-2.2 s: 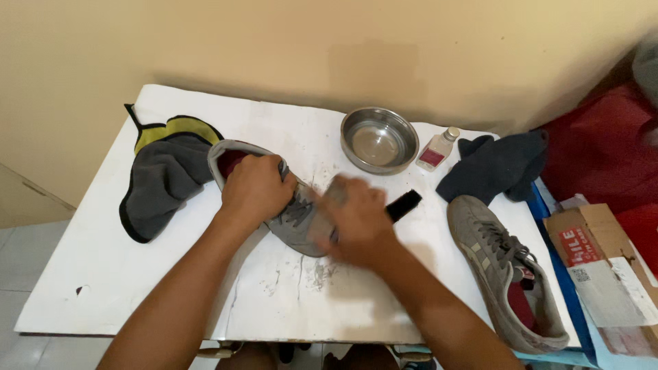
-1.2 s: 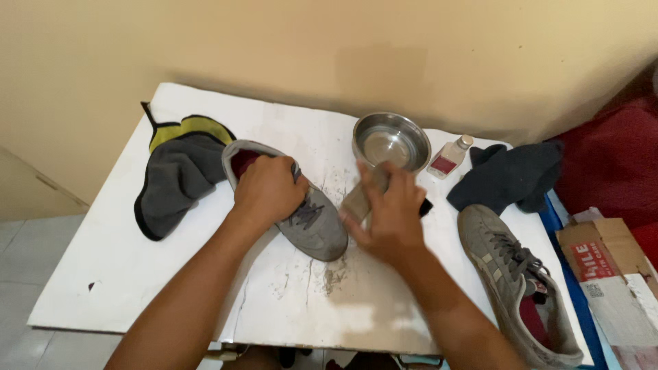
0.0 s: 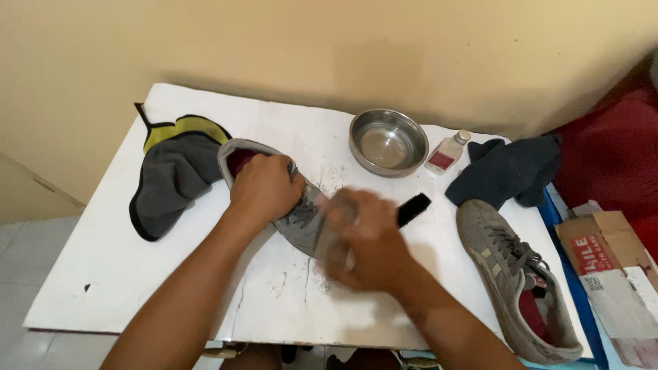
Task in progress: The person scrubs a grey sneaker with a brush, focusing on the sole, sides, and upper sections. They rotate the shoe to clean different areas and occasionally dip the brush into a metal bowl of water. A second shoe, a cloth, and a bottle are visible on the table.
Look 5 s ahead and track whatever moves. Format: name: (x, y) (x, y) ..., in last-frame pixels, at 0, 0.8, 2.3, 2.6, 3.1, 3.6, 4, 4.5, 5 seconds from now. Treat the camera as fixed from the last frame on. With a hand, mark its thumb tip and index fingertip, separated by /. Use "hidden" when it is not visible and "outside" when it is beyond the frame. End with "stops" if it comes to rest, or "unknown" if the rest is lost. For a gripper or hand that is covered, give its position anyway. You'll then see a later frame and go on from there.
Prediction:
grey sneaker: (286, 201) (285, 200) (283, 204) (287, 204) (304, 144) (335, 183) (339, 176) (333, 196) (337, 196)
wooden scrubbing brush: (335, 234) (398, 181) (400, 177) (401, 177) (440, 169) (394, 200) (394, 199) (396, 201) (391, 200)
left hand: (296, 176)/(286, 178) (299, 198)/(274, 194) (287, 191)/(264, 190) (307, 186)/(271, 202) (284, 136)/(293, 135) (327, 220)/(336, 196) (320, 239)/(327, 238) (353, 288)/(341, 259) (370, 227)/(366, 202)
right hand: (322, 256)/(317, 211) (387, 195)/(405, 142) (432, 178)/(396, 152) (433, 179)/(395, 153) (462, 181)/(454, 144) (420, 201)/(389, 159) (423, 197)/(391, 164) (428, 199)/(377, 165) (425, 198)/(372, 162)

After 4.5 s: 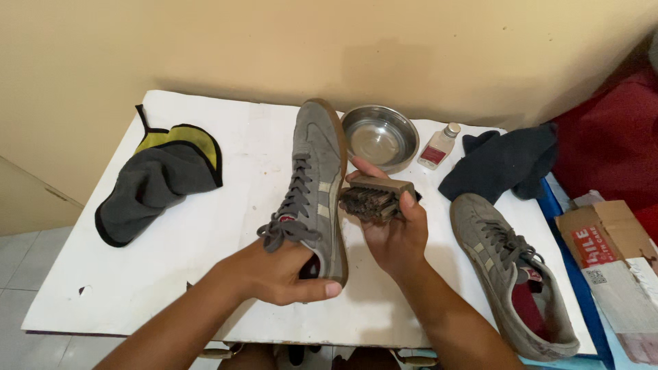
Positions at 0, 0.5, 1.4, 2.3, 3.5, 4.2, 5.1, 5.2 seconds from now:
wooden scrubbing brush: (376, 198) (373, 197) (368, 203) (339, 223) (382, 158) (428, 157) (381, 203) (352, 245)
left hand: (334, 286)/(324, 258) (347, 224)/(346, 200) (305, 236)/(288, 235) (295, 234)/(302, 231) (302, 231)/(304, 235) (295, 243)/(294, 244) (297, 251)/(291, 250) (301, 256)/(295, 254)
right hand: (406, 194)/(358, 162) (405, 194)/(354, 160) (343, 241)/(404, 166) (321, 259)/(331, 209) (365, 171)/(398, 114) (406, 165)/(453, 118) (358, 241)/(406, 165) (328, 259)/(357, 211)

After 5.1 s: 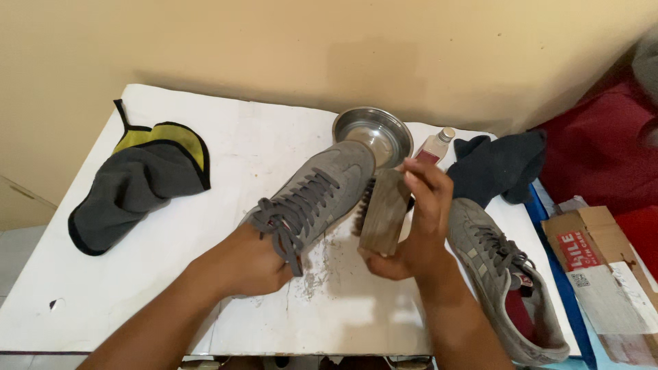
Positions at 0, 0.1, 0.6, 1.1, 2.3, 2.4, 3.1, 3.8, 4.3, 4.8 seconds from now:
grey sneaker: (304, 209) (310, 209) (308, 211) (307, 217) (313, 210) (306, 208) (305, 204) (280, 191) (280, 203) (278, 205)
wooden scrubbing brush: (381, 212) (352, 256) (391, 156) (357, 186) (422, 143) (435, 152) (428, 139) (379, 180) (335, 179) (309, 201)
left hand: (290, 258)/(284, 256) (294, 262)/(288, 260) (302, 266)/(294, 262) (311, 267)/(299, 262) (310, 268)/(289, 258) (304, 262)/(285, 254) (290, 247)/(281, 251) (274, 205)/(281, 211) (279, 182)/(301, 177) (286, 190)/(310, 176)
right hand: (357, 250)/(409, 173) (327, 270)/(359, 221) (374, 159)/(400, 119) (338, 198)/(350, 147) (406, 141)/(431, 108) (427, 156)/(461, 118) (394, 162)/(423, 121) (350, 207)/(410, 143) (312, 197)/(358, 133) (289, 229)/(321, 159)

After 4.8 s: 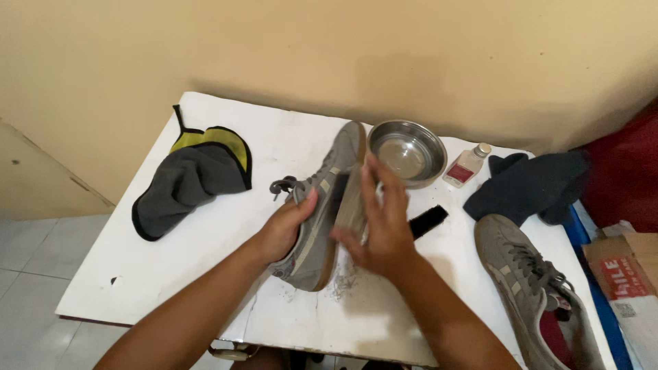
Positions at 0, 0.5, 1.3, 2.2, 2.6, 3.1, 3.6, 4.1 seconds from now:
grey sneaker: (319, 206) (295, 201) (300, 204) (307, 213) (304, 214) (307, 213) (307, 215) (329, 204)
wooden scrubbing brush: (349, 203) (380, 190) (376, 206) (352, 218) (353, 213) (357, 219) (323, 229) (314, 268)
left hand: (328, 192)/(349, 181) (327, 208)/(294, 232) (290, 252)/(291, 236) (330, 258)/(303, 228) (338, 180)/(334, 202) (338, 172)/(334, 186) (314, 185)/(339, 189) (318, 192)/(331, 218)
right hand: (328, 229)/(364, 165) (366, 207)/(400, 158) (369, 236)/(387, 170) (354, 243)/(348, 186) (353, 235)/(353, 178) (351, 260)/(362, 181) (306, 263)/(329, 195) (300, 305)/(308, 242)

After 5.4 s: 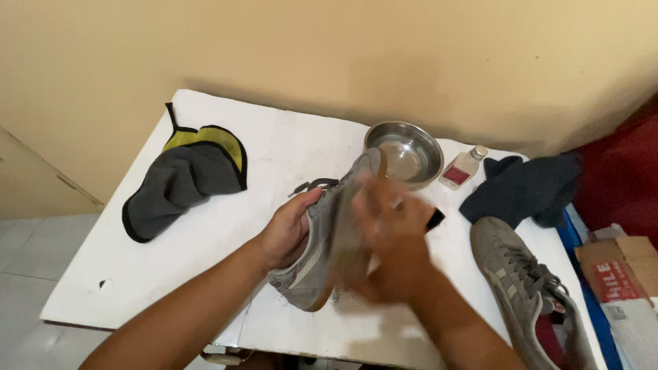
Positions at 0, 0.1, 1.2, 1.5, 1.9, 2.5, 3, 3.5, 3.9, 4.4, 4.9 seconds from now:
grey sneaker: (324, 228) (339, 207) (324, 195) (315, 185) (317, 182) (288, 199) (300, 208) (313, 182) (311, 194) (323, 190) (316, 201)
wooden scrubbing brush: (350, 236) (320, 258) (312, 240) (334, 221) (335, 222) (386, 186) (401, 189) (330, 274) (358, 207) (413, 207) (411, 191)
left hand: (321, 190)/(349, 208) (326, 187)/(342, 217) (300, 184)/(338, 188) (279, 183)/(339, 168) (316, 250)/(291, 255) (340, 191)/(307, 241) (311, 278)/(317, 249) (300, 269)/(297, 258) (317, 283)/(290, 265) (317, 286)/(275, 268) (340, 296)/(312, 264)
right hand: (334, 247)/(357, 186) (311, 293)/(311, 234) (294, 276)/(309, 209) (312, 267)/(339, 176) (312, 265)/(324, 192) (381, 210)/(404, 155) (397, 212)/(415, 159) (308, 318)/(322, 246) (339, 235)/(366, 169) (402, 256)/(447, 172) (401, 227)/(440, 160)

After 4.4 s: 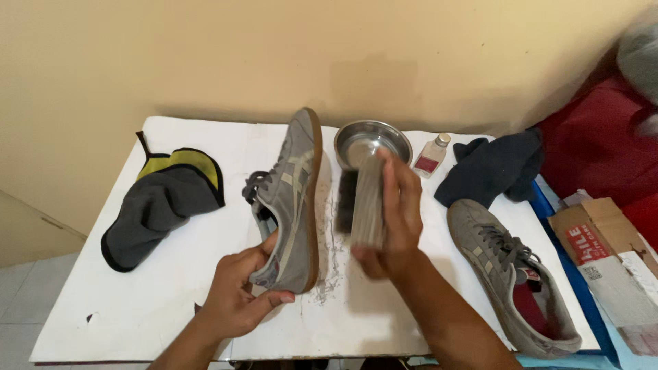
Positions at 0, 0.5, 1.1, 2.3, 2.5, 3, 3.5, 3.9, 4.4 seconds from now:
grey sneaker: (288, 200) (278, 212) (249, 198) (275, 179) (273, 172) (274, 177) (282, 181) stops
wooden scrubbing brush: (362, 203) (364, 188) (357, 228) (346, 207) (360, 203) (324, 230) (366, 216) (313, 245) (322, 219)
left hand: (294, 293)/(251, 283) (314, 299)/(283, 273) (326, 217)/(293, 207) (304, 216)/(299, 214) (290, 188)/(290, 201) (298, 203)/(305, 196) (304, 224)/(310, 211) (300, 229)/(307, 215) (301, 227)/(310, 217)
right hand: (358, 251)/(389, 166) (359, 224)/(387, 155) (347, 283)/(370, 189) (324, 235)/(371, 174) (332, 233)/(393, 168) (314, 252)/(345, 193) (343, 238)/(407, 184) (301, 271)/(322, 220) (305, 242)/(330, 187)

